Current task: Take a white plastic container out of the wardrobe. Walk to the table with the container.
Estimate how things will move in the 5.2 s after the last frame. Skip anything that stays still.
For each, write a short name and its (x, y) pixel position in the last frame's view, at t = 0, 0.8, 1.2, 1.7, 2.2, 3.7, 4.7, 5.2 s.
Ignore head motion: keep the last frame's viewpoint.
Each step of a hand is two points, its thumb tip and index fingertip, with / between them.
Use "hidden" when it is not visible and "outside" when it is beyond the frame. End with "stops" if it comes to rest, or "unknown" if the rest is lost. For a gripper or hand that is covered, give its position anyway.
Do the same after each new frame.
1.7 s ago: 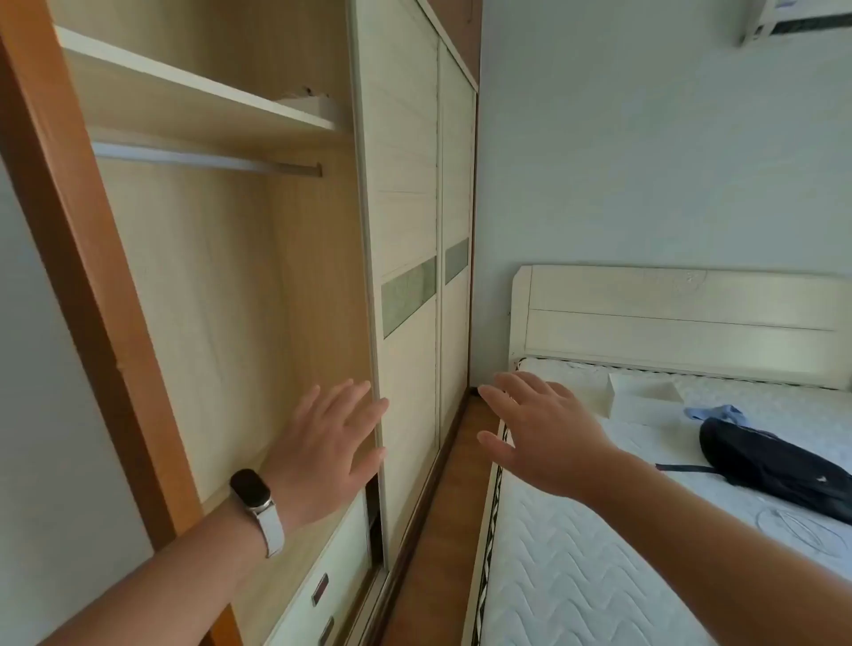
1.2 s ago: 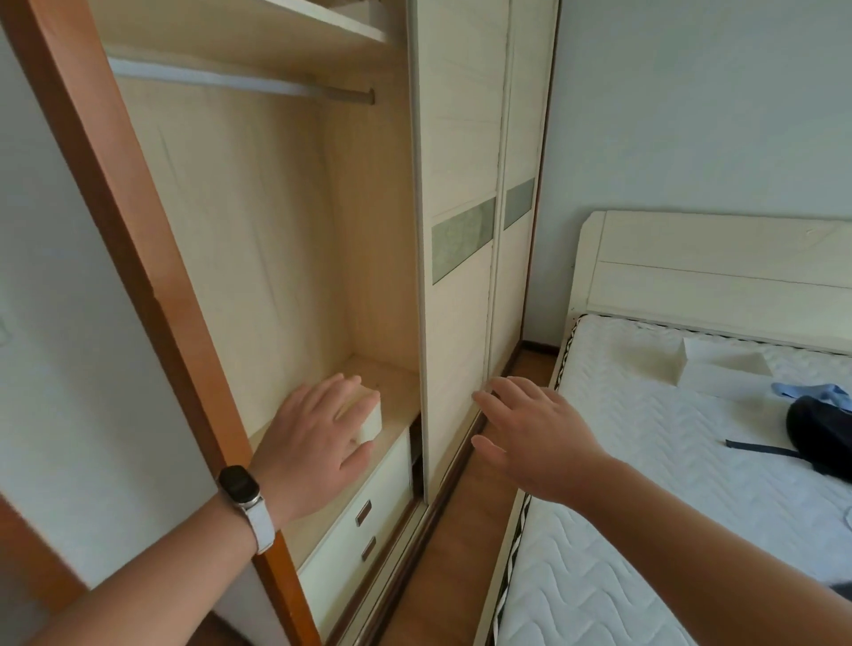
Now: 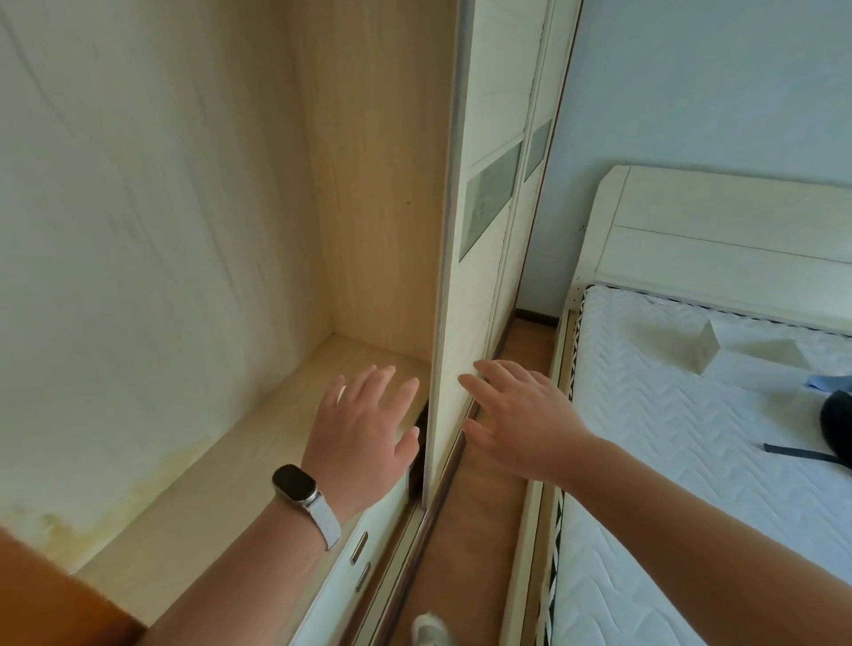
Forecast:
white plastic container: (354, 424) (354, 424) (354, 424) (354, 424) (351, 425) (329, 544) outside outside
left hand: (407, 431)/(402, 394) (356, 362)/(343, 353) (327, 400)/(315, 391) (331, 424)/(317, 434) (344, 422)/(336, 430) (361, 544)/(352, 548) outside unknown
right hand: (459, 417)/(458, 373) (406, 327)/(392, 315) (376, 348)/(367, 335) (367, 386)/(366, 375) (362, 407)/(360, 400) (346, 479)/(311, 492) outside unknown

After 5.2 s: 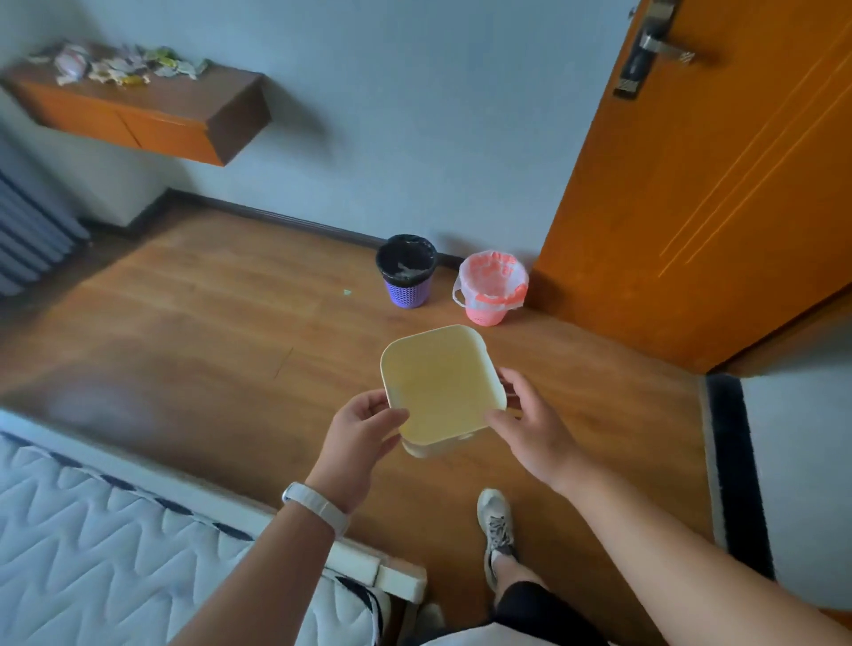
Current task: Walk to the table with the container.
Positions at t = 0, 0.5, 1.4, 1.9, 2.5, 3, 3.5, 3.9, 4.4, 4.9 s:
white plastic container: (442, 389) (427, 266) (313, 156) (189, 116) (111, 82) (80, 64) (5, 35) (1, 25) (14, 3) (25, 3)
left hand: (406, 414)/(406, 397) (401, 304)/(397, 299) (297, 190)/(296, 184) (176, 142)/(181, 146) (100, 110)/(103, 109) (69, 86)/(73, 88) outside outside outside/(4, 20) (7, 14)/(11, 13)
right hand: (485, 413)/(483, 376) (466, 269)/(450, 254) (348, 157)/(342, 146) (227, 116)/(223, 109) (150, 83)/(133, 68) (113, 63)/(103, 55) (42, 38)/(34, 26) (31, 26)/(31, 19) (38, 3)/(42, 2) (93, 34)/(99, 37)

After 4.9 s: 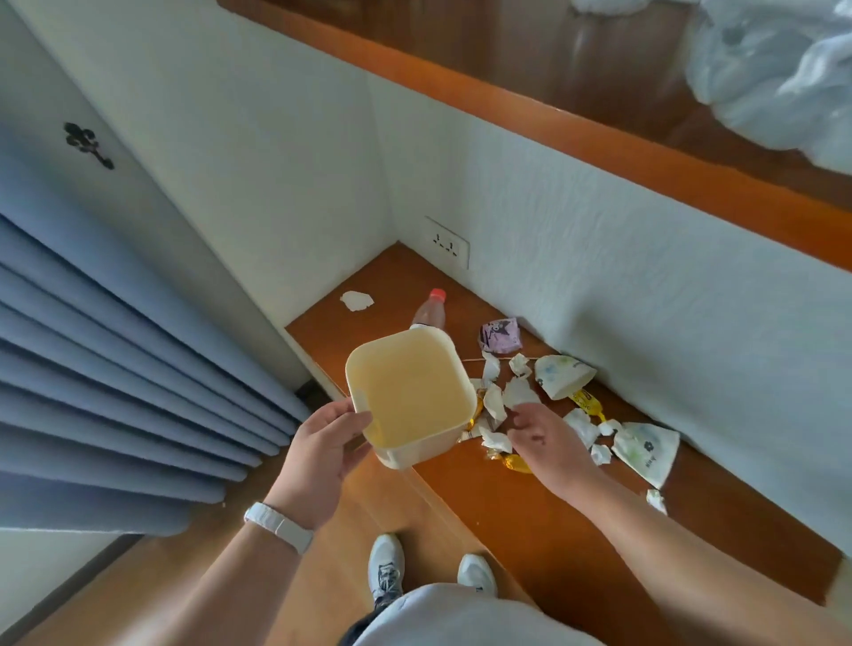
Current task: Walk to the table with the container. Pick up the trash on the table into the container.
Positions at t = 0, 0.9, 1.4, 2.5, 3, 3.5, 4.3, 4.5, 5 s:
white plastic container: (411, 396) (411, 362) (397, 350) (348, 365) (380, 362) (396, 367) (402, 370) (409, 369) (430, 368)
orange candy wrapper: (515, 462) (531, 411) (426, 380) (343, 397) (371, 394) (388, 405) (396, 408) (403, 409) (419, 408)
orange candy wrapper: (478, 406) (478, 406) (478, 406) (455, 376) (418, 357) (384, 393) (390, 397) (397, 397) (417, 395)
crumpled white tissue: (495, 440) (495, 440) (495, 440) (495, 440) (495, 440) (495, 440) (492, 450) (502, 419) (453, 372)
left hand: (367, 418)/(374, 409) (364, 366)/(375, 359) (359, 355)/(364, 347) (308, 381)/(313, 372) (344, 371)/(347, 362) (353, 373)/(359, 366) (358, 380)/(364, 374) (365, 378)/(371, 371) (387, 371)/(393, 363)
right hand: (506, 430)/(507, 413) (517, 419)/(529, 408) (434, 373)/(443, 351) (452, 383)/(462, 378) (417, 374)/(433, 378) (491, 397)/(495, 393) (495, 445)/(500, 437) (517, 424)/(515, 417) (471, 373)/(469, 363)

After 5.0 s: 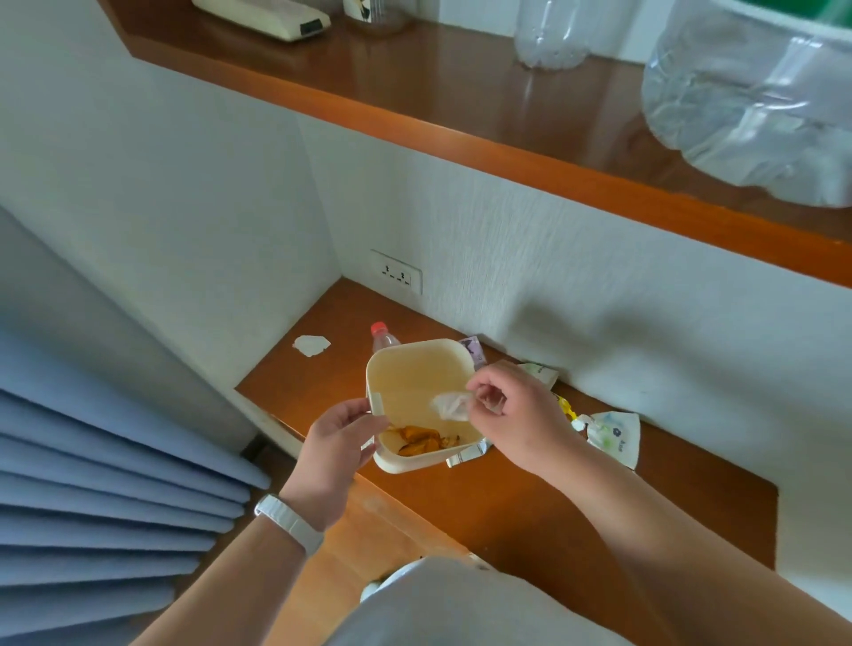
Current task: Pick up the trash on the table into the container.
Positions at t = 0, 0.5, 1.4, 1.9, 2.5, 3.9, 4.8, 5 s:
white plastic container: (425, 405) (376, 424) (392, 421) (373, 415) (428, 410) (558, 436) (553, 430) (551, 433)
orange candy wrapper: (421, 448) (364, 474) (380, 468) (359, 461) (408, 450) hidden hidden hidden
orange candy wrapper: (415, 434) (364, 456) (381, 452) (362, 445) (409, 435) hidden hidden hidden
crumpled white tissue: (453, 405) (390, 460) (409, 454) (386, 446) hidden hidden hidden hidden
crushed paper cup with brown print: (467, 453) (467, 453) (468, 432) (470, 390) (427, 396) (583, 437) (578, 430) (577, 433)
small white paper scrap: (634, 480) (634, 480) (634, 480) (634, 480) (634, 480) (641, 437) (574, 464) (573, 466)
left hand: (383, 417)/(385, 407) (331, 448)/(333, 437) (349, 442)/(351, 432) (330, 434)/(334, 426) (392, 418)/(394, 408) (519, 434)/(522, 424) (518, 437)/(512, 423) (515, 441)/(509, 427)
right hand: (470, 403)/(467, 393) (478, 438)/(484, 415) (475, 436)/(485, 415) (486, 390)/(499, 388) (452, 389)/(465, 369) (634, 439)/(630, 427) (617, 456)/(621, 429) (609, 460)/(615, 426)

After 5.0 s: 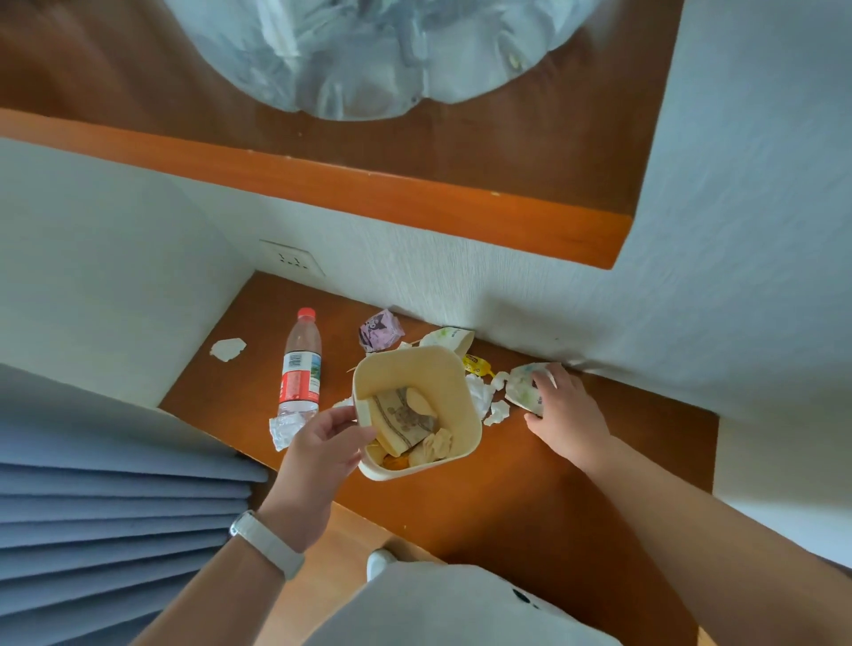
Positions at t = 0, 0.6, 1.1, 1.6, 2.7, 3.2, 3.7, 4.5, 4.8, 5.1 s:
white plastic container: (417, 412) (422, 419) (432, 419) (408, 421) (393, 422) (399, 417) (377, 416) (401, 420) (394, 417) (376, 421)
crushed paper cup with brown print: (401, 418) (405, 426) (414, 424) (388, 428) (369, 457) (376, 452) (358, 453) (378, 454) (371, 451) (352, 457)
flattened floral paper cup: (527, 386) (531, 380) (485, 391) (430, 422) (386, 425) (396, 424) (371, 422) (396, 425) (390, 422) (367, 427)
small white tissue wad: (498, 412) (498, 412) hidden hidden (466, 385) hidden hidden hidden hidden hidden
large white tissue piece: (479, 394) (479, 394) (479, 394) (479, 394) (479, 394) (475, 396) (471, 398) (456, 363) (424, 390) (387, 407)
left hand: (372, 428)/(371, 413) (376, 436)/(378, 423) (389, 427)/(389, 415) (368, 432)/(368, 420) (350, 438)/(352, 426) (357, 432)/(360, 423) (334, 441)/(338, 429) (359, 437)/(358, 426) (355, 430)/(353, 419) (333, 439)/(336, 428)
right hand: (530, 417)/(537, 379) (542, 394)/(545, 386) (489, 393)/(496, 384) (475, 413)/(477, 400) (464, 385)/(464, 380) (443, 410)/(443, 390) (480, 412)/(475, 383) (467, 375)/(462, 368) (427, 404)/(427, 394) (469, 387)/(473, 358)

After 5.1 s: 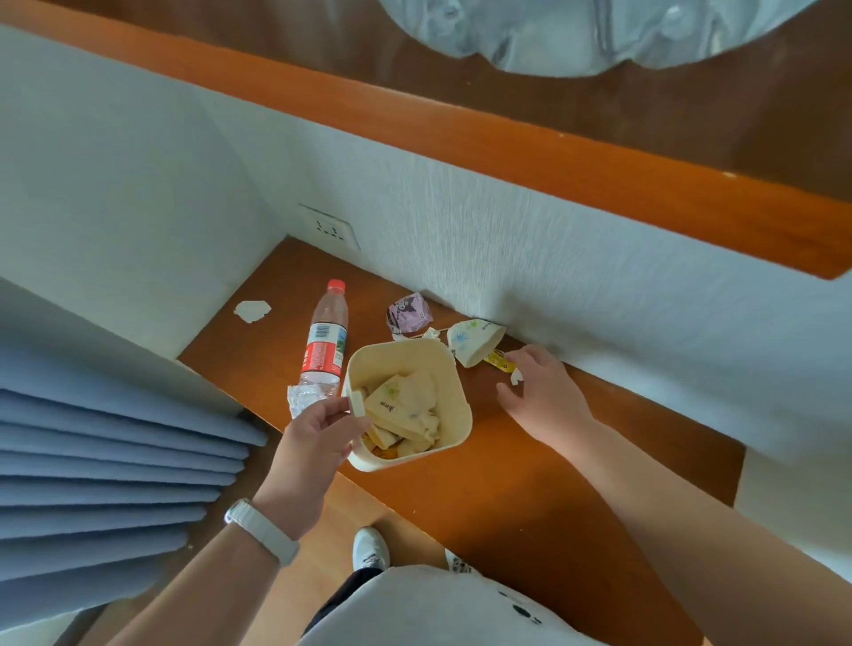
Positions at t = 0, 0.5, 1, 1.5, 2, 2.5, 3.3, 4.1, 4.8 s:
white plastic container: (407, 404) (378, 405) (400, 408) (405, 399) (385, 395) (378, 382) (374, 392) (346, 385) (365, 379)
crushed paper cup with brown print: (379, 437) (357, 442) (375, 443) (376, 430) (361, 428) (350, 415) (347, 426) (318, 423) (332, 413)
flattened floral paper cup: (398, 409) (370, 412) (391, 415) (394, 403) (373, 402) (367, 387) (367, 399) (334, 396) (351, 389)
large white tissue piece: (418, 392) (384, 391) (409, 397) (408, 387) (386, 380) (382, 368) hidden hidden hidden
tiny white paper wad: (516, 377) (509, 381) (482, 359) hidden hidden hidden hidden hidden hidden
yellow candy wrapper: (499, 361) (499, 361) (500, 361) (502, 362) (503, 362) (495, 380) (385, 370) (353, 373) (374, 369)
crushed floral paper cup: (474, 340) (474, 340) (474, 340) (474, 340) (474, 340) (474, 340) (474, 340) (462, 352) (416, 334)
left hand: (363, 416)/(366, 405) (338, 430)/(336, 417) (359, 422)/(360, 413) (366, 408)/(366, 397) (347, 412)/(348, 404) (337, 398)/(339, 388) (338, 404)/(338, 391) (304, 405)/(305, 395) (320, 391)/(322, 380)
right hand: (500, 382)/(506, 354) (514, 387)/(515, 378) (479, 367)/(481, 363) (438, 381)/(444, 354) (495, 373)/(515, 370) (508, 389)/(508, 389) (405, 366)/(409, 365) (451, 356)/(490, 329) (425, 315)/(428, 308)

